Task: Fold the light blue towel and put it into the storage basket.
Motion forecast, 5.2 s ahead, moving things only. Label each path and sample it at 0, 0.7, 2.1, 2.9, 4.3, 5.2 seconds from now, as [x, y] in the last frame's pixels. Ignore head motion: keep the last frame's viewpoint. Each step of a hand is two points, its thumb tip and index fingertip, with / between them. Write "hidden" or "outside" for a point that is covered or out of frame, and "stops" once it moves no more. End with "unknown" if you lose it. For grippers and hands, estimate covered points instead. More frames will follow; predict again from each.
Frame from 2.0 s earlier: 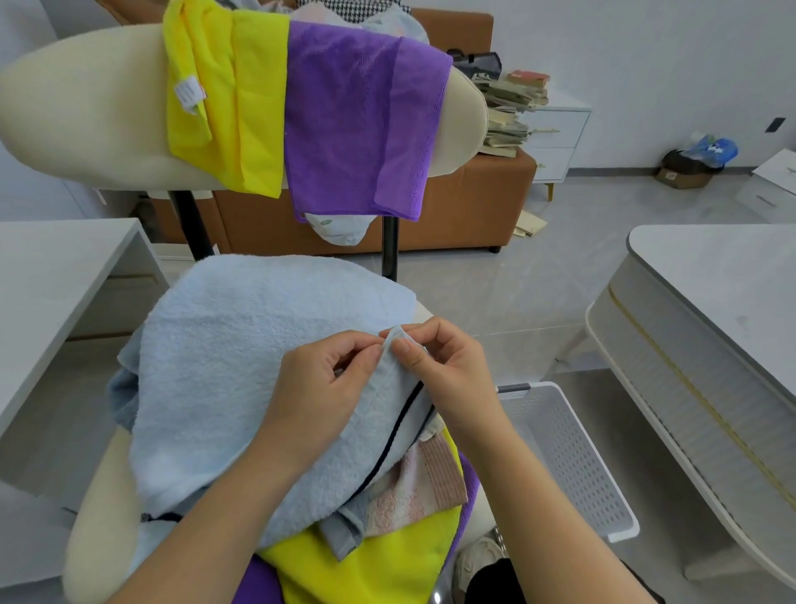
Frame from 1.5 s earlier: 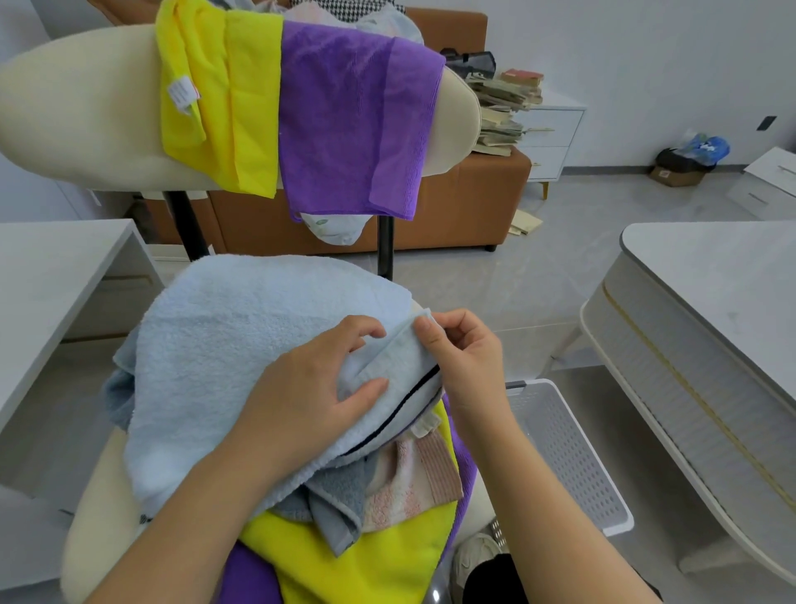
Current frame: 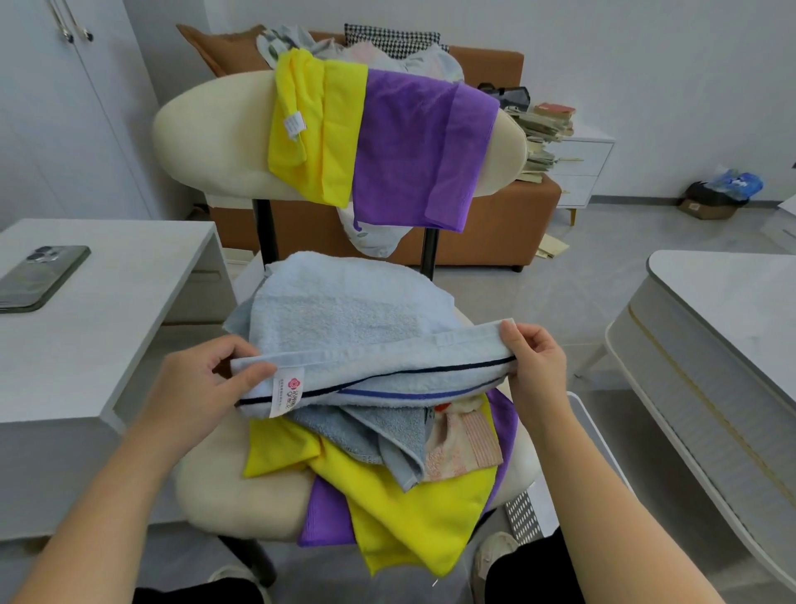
light blue towel: [354, 336] [358, 338] [420, 203] [367, 276] [349, 356] [340, 364]
left hand: [273, 367]/[268, 361] [267, 371]/[256, 356] outside outside [197, 435]/[225, 422] [306, 326]/[283, 292]
right hand: [503, 325]/[504, 334] [501, 337]/[500, 325] outside [553, 23]/[549, 54] [506, 408]/[476, 409] [362, 343]/[388, 295]

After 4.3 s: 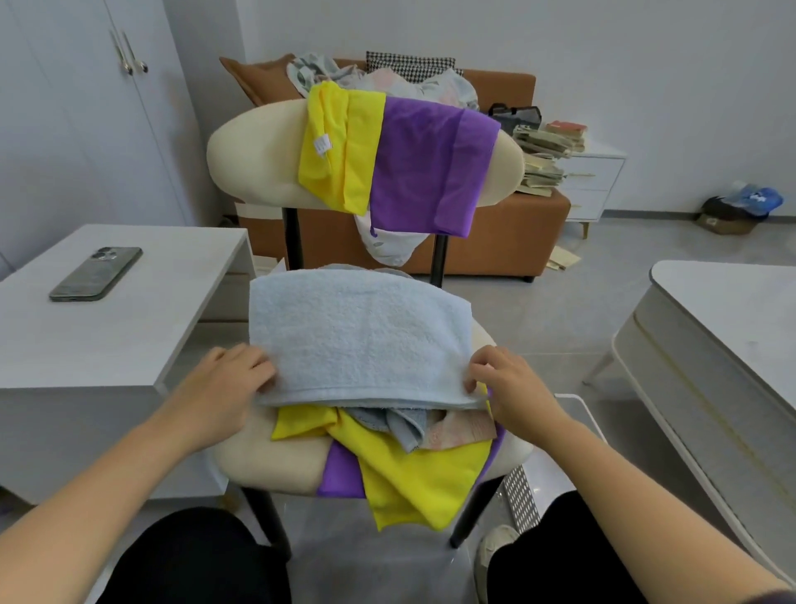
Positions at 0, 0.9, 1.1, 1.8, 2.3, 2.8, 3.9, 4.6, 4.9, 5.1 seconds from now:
light blue towel: [363, 339] [355, 348] [349, 345] [329, 346] [335, 338] [383, 339] [374, 327] [376, 344] stops
left hand: [236, 400]/[259, 390] [327, 315]/[308, 286] [295, 315]/[273, 299] [260, 313]/[252, 341] [310, 291]/[317, 286] [357, 295]/[369, 273] [384, 273]/[360, 283] [358, 328]/[325, 286] [350, 322]/[329, 313] [357, 325]/[343, 332]
right hand: [500, 390]/[474, 389] [375, 329]/[399, 290] [376, 325]/[399, 288] [341, 326]/[349, 291] [344, 331]/[349, 290] [396, 299]/[374, 301] [350, 346]/[338, 346] [386, 315]/[383, 303] [394, 312]/[397, 294] [395, 313]/[410, 288]

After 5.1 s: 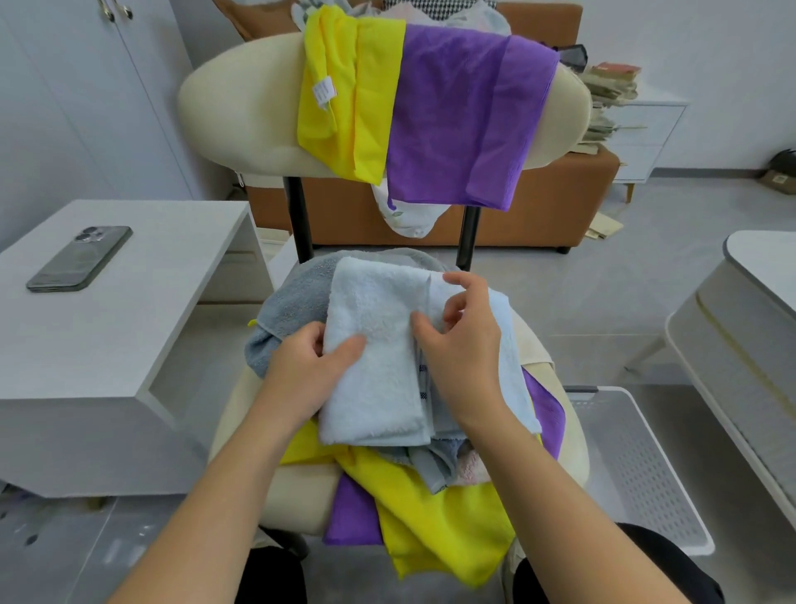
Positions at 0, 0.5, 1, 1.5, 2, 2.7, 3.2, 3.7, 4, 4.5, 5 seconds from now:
light blue towel: [400, 355] [484, 346] [500, 351] [500, 373] [504, 387] [520, 337] [513, 301] [495, 300] [464, 309] [458, 335] [456, 316]
left hand: [370, 331]/[354, 338] [467, 320]/[486, 328] [471, 291]/[486, 301] [484, 335]/[467, 285] [479, 352]/[447, 323] [464, 299]/[436, 262] [469, 329]/[465, 314] [453, 305]/[440, 281] [406, 281]/[406, 257] [408, 279]/[417, 286] [418, 271]/[396, 269]
right hand: [419, 313]/[439, 282] [479, 288]/[449, 303] [521, 342]/[477, 321] [525, 320]/[491, 300] [524, 335]/[495, 310] [551, 277]/[535, 273] [565, 266]/[553, 259] [540, 285]/[540, 270] [532, 293]/[506, 295] [509, 300]/[521, 296] [505, 289]/[492, 297]

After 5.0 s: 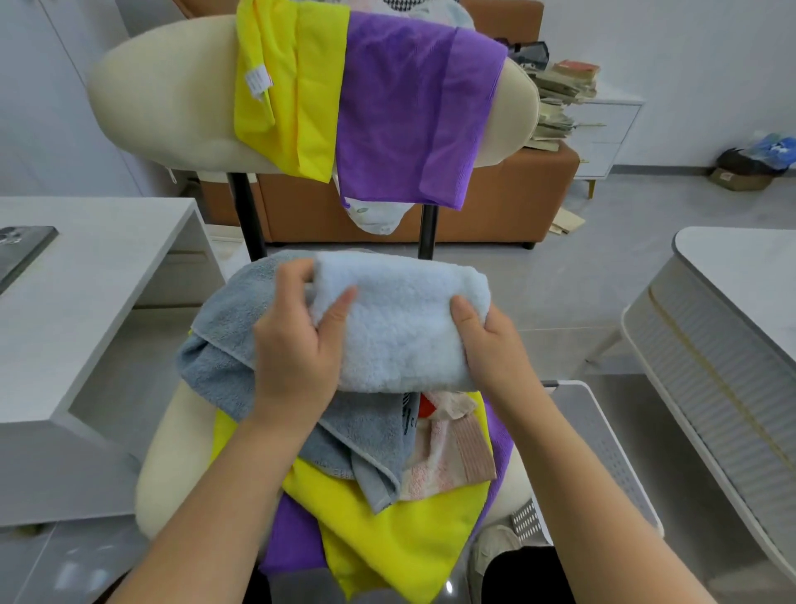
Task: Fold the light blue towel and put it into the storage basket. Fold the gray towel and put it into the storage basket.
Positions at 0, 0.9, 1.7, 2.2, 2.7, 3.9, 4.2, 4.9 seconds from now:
light blue towel: [398, 324] [423, 336] [568, 318] [601, 412] [559, 426] [551, 441] stops
gray towel with dark pattern: [243, 342] [243, 342] [243, 342] [243, 342] [243, 342] [243, 342] [243, 342] [318, 320]
left hand: [350, 279]/[328, 276] [376, 319]/[358, 293] [523, 304]/[485, 281] [547, 407]/[522, 389] [532, 406]/[510, 415] [564, 384]/[554, 370] [522, 312]/[520, 305] [354, 419]/[383, 378]
right hand: [452, 293]/[440, 301] [464, 295]/[448, 310] [610, 284]/[597, 296] [628, 422]/[626, 423] [573, 435]/[570, 428] [584, 410]/[574, 386] [540, 351]/[526, 320] [414, 355]/[400, 340]

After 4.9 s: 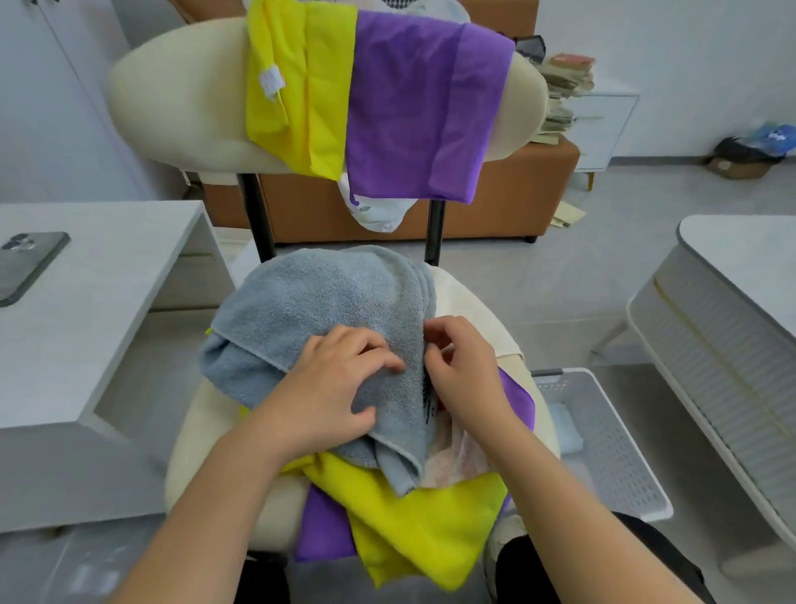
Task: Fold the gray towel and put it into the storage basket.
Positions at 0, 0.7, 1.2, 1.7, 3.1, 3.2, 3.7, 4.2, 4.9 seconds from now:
gray towel with dark pattern: [330, 318] [323, 312] [351, 343] [352, 352] [323, 138] [344, 77] outside outside [381, 285]
left hand: [378, 410]/[403, 370] [392, 320]/[356, 357] [333, 337]/[343, 341] [345, 302]/[350, 318] unknown
right hand: [432, 348]/[418, 333] [426, 362]/[420, 355] [412, 367]/[404, 360] [442, 324]/[435, 314] outside unknown

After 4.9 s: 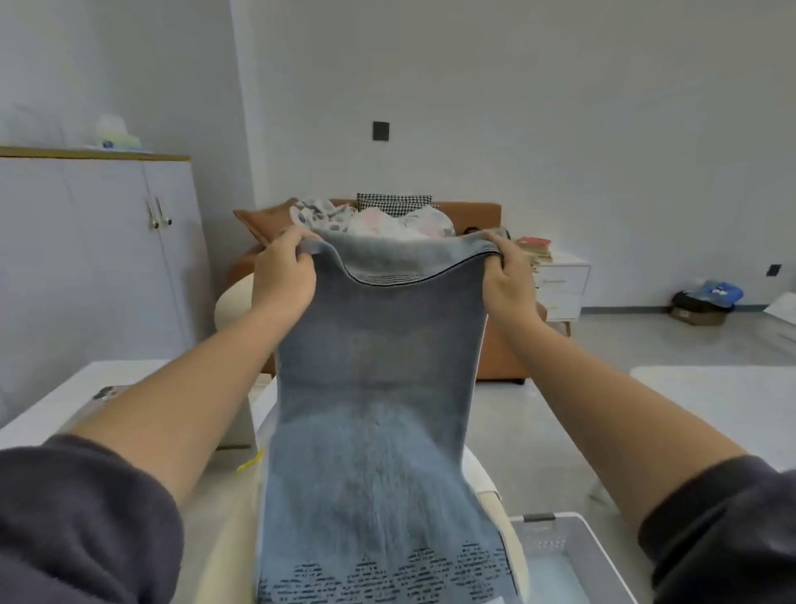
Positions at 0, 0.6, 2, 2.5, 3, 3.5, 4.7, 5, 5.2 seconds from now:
gray towel with dark pattern: [379, 430] [374, 508] [344, 484] [341, 480] [344, 472] [344, 471] [365, 466] [359, 469] [359, 471]
left hand: [298, 246]/[314, 238] [277, 553]/[282, 564] [388, 475]/[389, 485] [389, 456]/[403, 458] [403, 456]/[409, 458] [405, 465]/[404, 477] [396, 511]/[377, 516] [325, 537]/[308, 541] [290, 547]/[294, 546]
right hand: [494, 255]/[483, 232] [507, 504]/[494, 517] [441, 463]/[430, 442] [416, 484]/[420, 463] [423, 447]/[420, 452] [414, 453]/[420, 449] [465, 432]/[468, 428] [481, 436]/[483, 429] [481, 442]/[485, 436]

